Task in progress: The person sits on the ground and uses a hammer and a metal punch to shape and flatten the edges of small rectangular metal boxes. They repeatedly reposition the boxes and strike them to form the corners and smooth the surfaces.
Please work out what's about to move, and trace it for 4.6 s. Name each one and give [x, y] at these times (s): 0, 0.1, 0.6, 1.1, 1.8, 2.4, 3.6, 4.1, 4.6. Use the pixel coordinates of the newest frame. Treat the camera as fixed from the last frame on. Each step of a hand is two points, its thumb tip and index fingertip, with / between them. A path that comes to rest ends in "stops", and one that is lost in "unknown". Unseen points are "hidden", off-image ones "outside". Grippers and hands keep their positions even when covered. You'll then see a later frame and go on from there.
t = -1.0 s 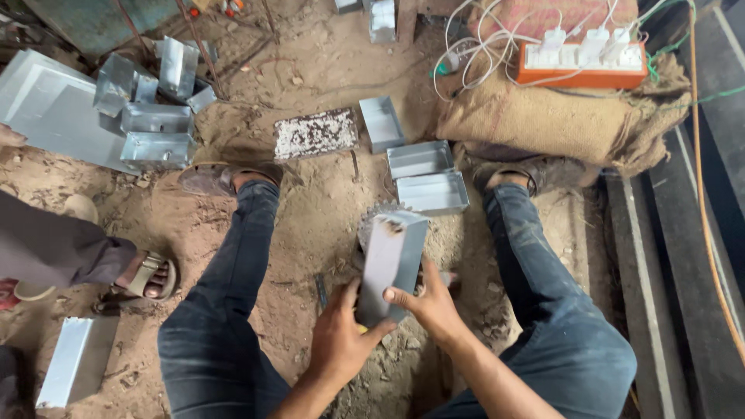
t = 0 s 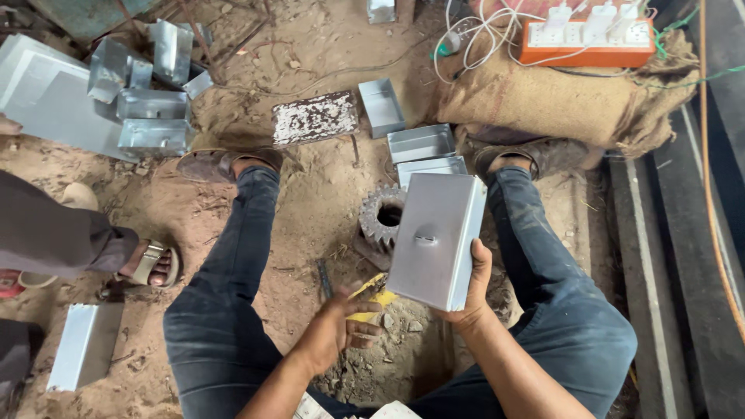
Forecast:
rectangular sheet-metal box with slot: [436, 241] [433, 241] [414, 261] [411, 259] [431, 247] [443, 250] [440, 261] [429, 248] [420, 250]
left hand: [345, 286]/[363, 281] [372, 319]/[369, 297] [368, 302]/[371, 295] [363, 303]/[370, 292] [365, 307]/[368, 298] [374, 314]/[373, 327] [370, 307]/[373, 318] [371, 307]/[374, 300] [372, 308]/[376, 311]
right hand: [477, 241]/[430, 231] [472, 241]/[429, 231] [420, 253]/[403, 262] [428, 253]/[401, 257] [477, 246]/[422, 240] [494, 248]/[428, 227] [492, 251]/[415, 228] [472, 240]/[422, 236] [450, 237]/[413, 239]

